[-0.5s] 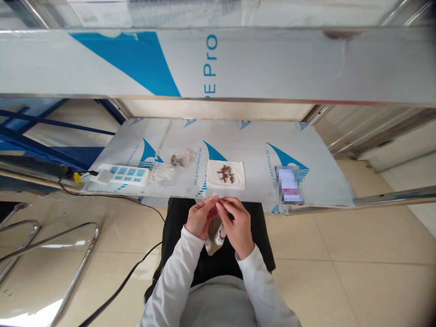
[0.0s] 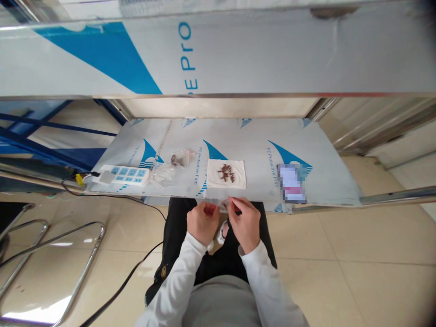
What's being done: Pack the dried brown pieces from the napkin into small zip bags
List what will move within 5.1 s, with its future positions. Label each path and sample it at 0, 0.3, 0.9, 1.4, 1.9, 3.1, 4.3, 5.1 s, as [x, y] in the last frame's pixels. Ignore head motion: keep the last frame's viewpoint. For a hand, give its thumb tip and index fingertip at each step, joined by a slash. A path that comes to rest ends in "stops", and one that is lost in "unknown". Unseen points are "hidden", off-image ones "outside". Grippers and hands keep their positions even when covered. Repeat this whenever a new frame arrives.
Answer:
small clear zip bag: [222, 207] [223, 211] [230, 171] [226, 167] [233, 163] [234, 162] [229, 161] [227, 166]
left hand: [218, 207]/[216, 211] [217, 207]/[215, 209] [199, 200]/[197, 205] [192, 203]/[192, 207] [193, 206]/[193, 211] [194, 209]/[195, 212] [228, 169]/[226, 155] [227, 173]/[226, 160]
right hand: [232, 202]/[225, 202] [220, 238]/[218, 195] [232, 176]/[229, 168] [229, 168]/[226, 167] [231, 167]/[229, 158] [234, 166]/[227, 161] [228, 169]/[223, 155] [222, 175]/[219, 157]

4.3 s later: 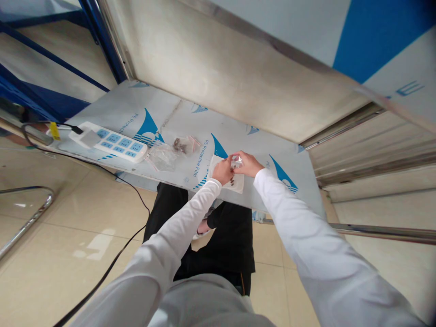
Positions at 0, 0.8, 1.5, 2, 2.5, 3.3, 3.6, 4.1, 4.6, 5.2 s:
small clear zip bag: [236, 163] [234, 167] [192, 161] [157, 153] [159, 153] hidden hidden hidden hidden hidden
small clear zip bag: hidden hidden [190, 143] [187, 144] [207, 148] [229, 215] [234, 216] [245, 207] [244, 183] [227, 170]
left hand: [233, 171]/[235, 157] [231, 174]/[233, 161] [200, 159]/[195, 157] [164, 159]/[160, 160] [177, 162]/[168, 151] [229, 211]/[225, 210] [234, 209]/[229, 211] [236, 199]/[233, 201] [224, 185]/[217, 188] [194, 201]/[192, 205]
right hand: [234, 171]/[233, 156] [230, 175]/[231, 157] [214, 167]/[216, 156] [190, 148]/[192, 148] [208, 146]/[207, 146] [226, 216]/[224, 212] [230, 213]/[224, 215] [230, 226]/[243, 185] [232, 186]/[233, 176] [231, 172]/[228, 172]

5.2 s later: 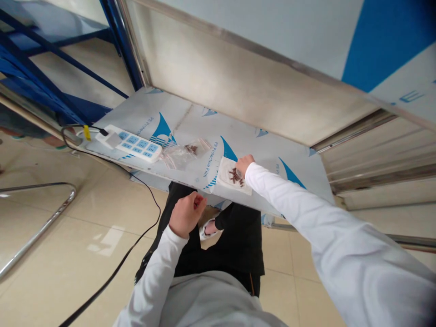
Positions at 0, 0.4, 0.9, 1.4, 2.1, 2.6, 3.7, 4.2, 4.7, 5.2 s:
small clear zip bag: [236, 172] [225, 164] [189, 148] hidden hidden hidden hidden hidden hidden hidden
small clear zip bag: hidden hidden hidden [200, 141] [209, 139] [217, 187] [244, 211] [251, 211] [252, 178] [242, 170]
left hand: [205, 200]/[203, 203] [206, 196]/[205, 201] [187, 200]/[188, 204] [189, 198]/[190, 201] [197, 196]/[196, 199] [217, 182]/[214, 185] [236, 210]/[229, 215] [245, 206]/[239, 210] [222, 197]/[221, 200] [208, 197]/[208, 200]
right hand: [240, 174]/[237, 173] [226, 170]/[227, 158] [191, 142]/[198, 133] [211, 141]/[211, 141] [213, 133]/[215, 138] [222, 195]/[215, 198] [246, 210]/[244, 218] [235, 219]/[239, 194] [246, 185]/[246, 178] [247, 174]/[242, 169]

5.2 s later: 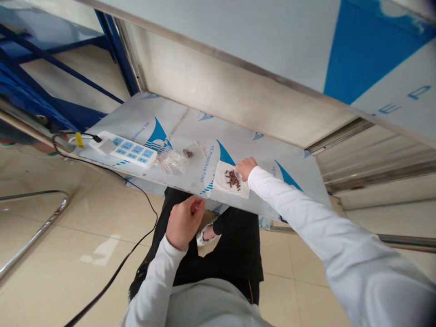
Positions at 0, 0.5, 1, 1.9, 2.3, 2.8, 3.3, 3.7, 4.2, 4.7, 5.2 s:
small clear zip bag: [238, 174] [198, 159] [168, 159] hidden hidden hidden hidden hidden hidden hidden hidden
small clear zip bag: hidden hidden [195, 152] [194, 150] [213, 160] [232, 205] [229, 215] [228, 218] [226, 218] [236, 200] [232, 173]
left hand: [204, 203]/[204, 206] [205, 202]/[206, 206] [185, 200]/[187, 203] [189, 206]/[190, 209] [203, 184]/[202, 184] [243, 195]/[242, 203] [250, 215]/[244, 213] [244, 217]/[240, 218] [230, 212]/[229, 219] [232, 197]/[223, 206] [210, 197]/[208, 208]
right hand: [244, 177]/[238, 173] [195, 166]/[200, 156] [203, 154]/[207, 154] [199, 153]/[202, 153] [214, 163]/[214, 162] [243, 213]/[257, 193] [245, 218]/[245, 212] [242, 223]/[237, 219] [238, 223]/[245, 203] [237, 206]/[239, 194] [235, 175]/[232, 172]

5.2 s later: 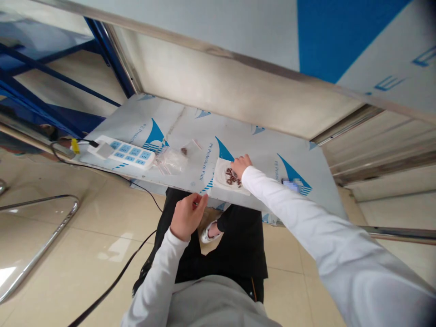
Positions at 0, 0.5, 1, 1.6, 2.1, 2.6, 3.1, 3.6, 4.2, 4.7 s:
small clear zip bag: [233, 170] [207, 154] [175, 158] hidden hidden hidden hidden hidden hidden hidden
small clear zip bag: [189, 148] [189, 148] [189, 149] [205, 129] [235, 201] [238, 209] [241, 207] [247, 212] [237, 172] [237, 168]
left hand: [208, 196]/[206, 208] [201, 197]/[201, 208] [183, 195]/[184, 207] [194, 191]/[195, 197] [238, 195]/[236, 199] [244, 208]/[240, 210] [234, 207]/[234, 213] [242, 207]/[236, 213] [211, 197]/[207, 204] [204, 197]/[201, 204]
right hand: [235, 172]/[232, 169] [203, 160]/[206, 149] [193, 144]/[198, 140] [208, 131]/[207, 135] [235, 208]/[234, 193] [241, 212]/[234, 216] [253, 210]/[250, 203] [242, 225]/[242, 205] [238, 178]/[238, 170] [239, 172]/[236, 167]

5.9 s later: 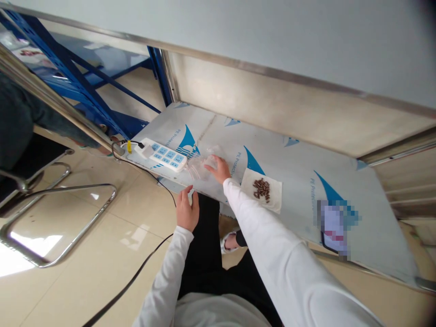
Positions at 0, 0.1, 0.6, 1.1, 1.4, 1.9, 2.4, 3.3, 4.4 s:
small clear zip bag: [211, 163] [213, 162] [236, 159] [283, 199] [287, 190] [265, 183] [266, 184] [211, 166] hidden
left hand: [196, 194]/[194, 187] [198, 192]/[196, 186] [219, 178]/[213, 170] [273, 200]/[266, 204] [257, 200]/[255, 205] [243, 201]/[241, 203] [239, 200]/[238, 202] [207, 196]/[206, 190] [226, 168]/[223, 171]
right hand: [205, 164]/[211, 156] [212, 159]/[213, 155] [246, 155]/[234, 152] [306, 192]/[288, 181] [277, 186]/[276, 175] [265, 182]/[262, 183] [262, 194]/[266, 181] [207, 171]/[215, 157] [302, 279]/[280, 271]

